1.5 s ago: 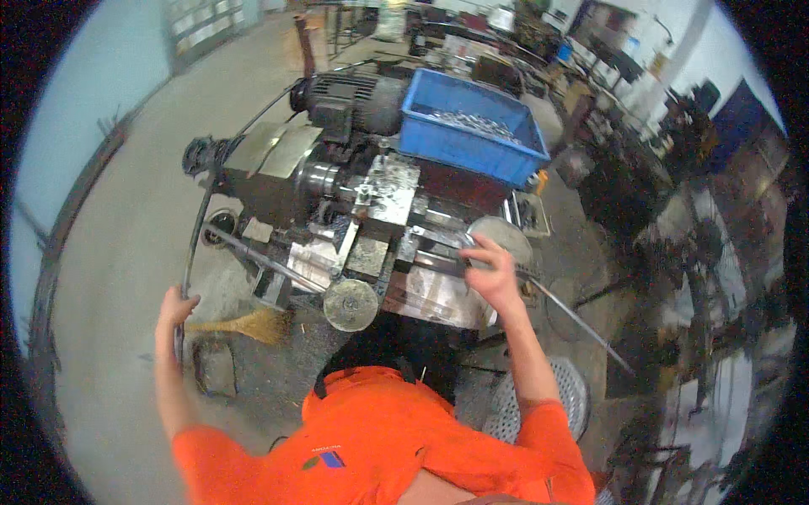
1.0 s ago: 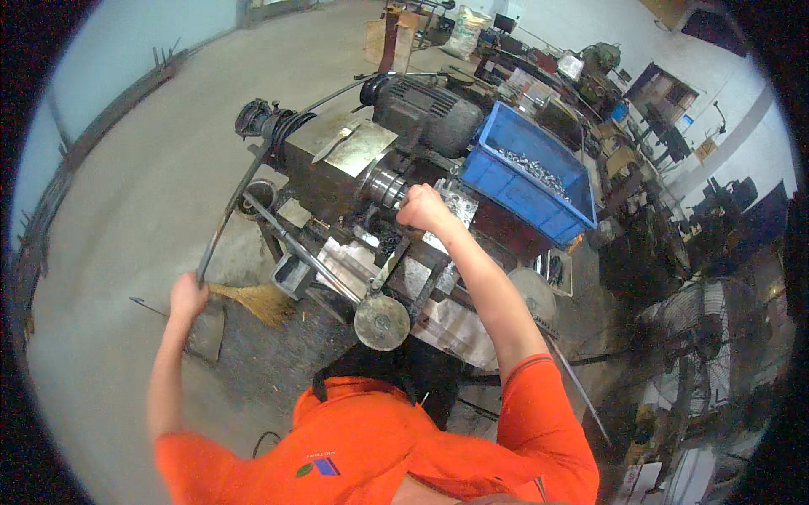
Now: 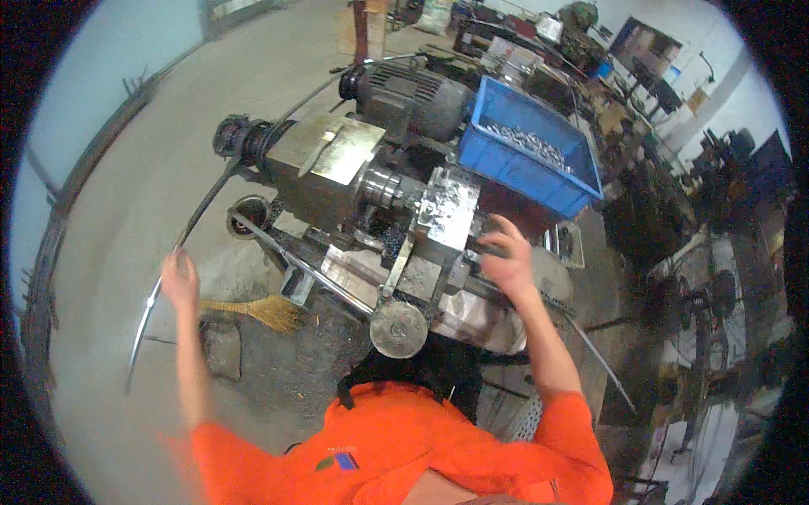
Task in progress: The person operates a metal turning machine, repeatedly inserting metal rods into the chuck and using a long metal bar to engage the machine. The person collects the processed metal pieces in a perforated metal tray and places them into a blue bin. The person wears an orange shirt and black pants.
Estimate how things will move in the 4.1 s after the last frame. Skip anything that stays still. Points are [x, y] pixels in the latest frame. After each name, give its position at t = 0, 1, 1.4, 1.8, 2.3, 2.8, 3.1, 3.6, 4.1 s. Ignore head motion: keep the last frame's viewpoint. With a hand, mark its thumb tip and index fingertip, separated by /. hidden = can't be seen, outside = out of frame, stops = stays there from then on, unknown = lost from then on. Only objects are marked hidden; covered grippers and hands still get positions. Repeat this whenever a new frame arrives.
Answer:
long curved metal lever bar: [192, 223] [195, 239] [195, 239] [195, 239] [195, 239] [195, 239] [197, 244] [169, 257] [210, 282]
long metal lever on perforated arm and disc: [594, 351] [548, 368] [540, 371] [576, 355] [604, 349] stops
small metal workpiece: hidden hidden hidden hidden hidden [539, 328] [472, 223] [409, 199] [396, 194]
left hand: [190, 259]/[181, 249] [273, 234]/[272, 242] [276, 235]/[276, 244] [278, 234]/[277, 250] [293, 282]/[277, 277] [291, 293]/[280, 284] [207, 259]/[200, 251] [158, 298]/[152, 314] [206, 331]/[193, 332]
right hand: [487, 258]/[486, 241] [543, 415]/[547, 411] [518, 419]/[520, 416] [582, 388]/[593, 379] [541, 380]/[554, 366] [540, 337]/[543, 322] [471, 236]/[468, 218] [410, 204]/[410, 198] [401, 209]/[404, 202]

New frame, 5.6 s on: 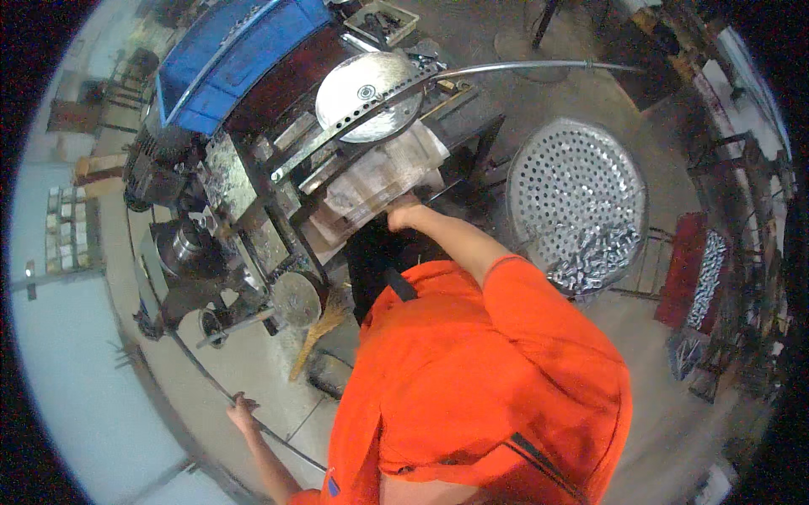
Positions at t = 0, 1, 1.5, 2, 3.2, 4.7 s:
left hand: [240, 394]/[242, 393] [241, 401]/[245, 405] [258, 376]/[260, 382] [424, 276]/[421, 270] [411, 180]/[406, 176] [449, 137]/[448, 136]
right hand: [395, 223]/[391, 213] [443, 257]/[446, 254] [515, 368]/[522, 362] [528, 363]/[537, 355] [539, 370]/[547, 364] [539, 397]/[547, 398]

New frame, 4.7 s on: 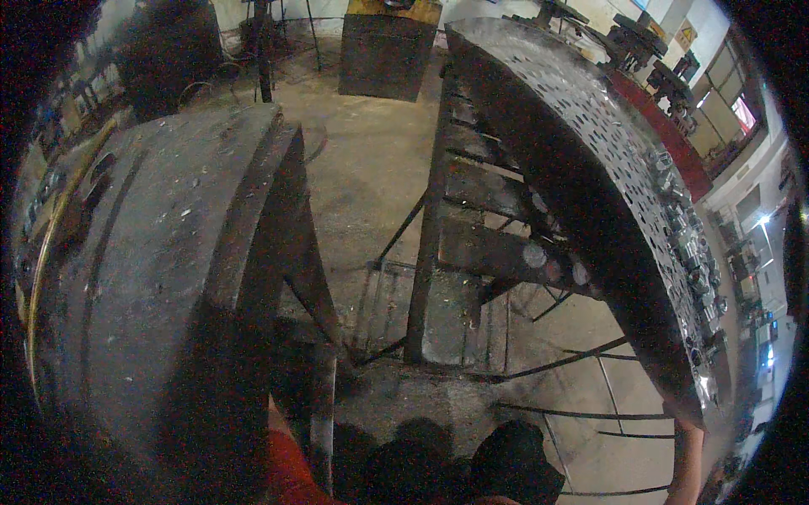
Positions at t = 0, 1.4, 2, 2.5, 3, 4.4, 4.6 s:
left hand: [265, 329]/[264, 328] [502, 443]/[497, 441] unknown
right hand: [679, 406]/[686, 395] [658, 419]/[658, 406] [605, 402]/[605, 399] [657, 439]/[653, 443] [714, 400]/[708, 403] [641, 504]/outside [695, 403]/[692, 406]

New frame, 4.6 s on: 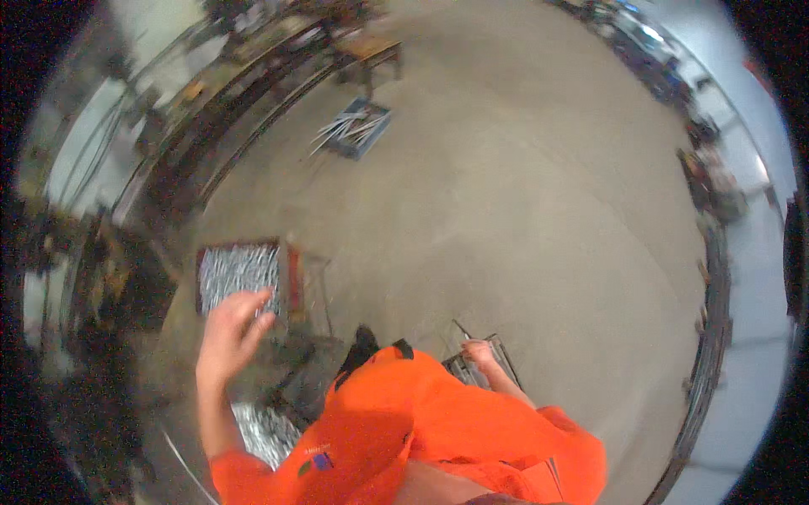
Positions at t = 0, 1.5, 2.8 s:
left hand: [267, 319]/[265, 295] [224, 26]/[241, 16] [103, 257]/[99, 266]
right hand: [465, 347]/[464, 350] [393, 171]/[390, 173] [124, 231]/[122, 241]

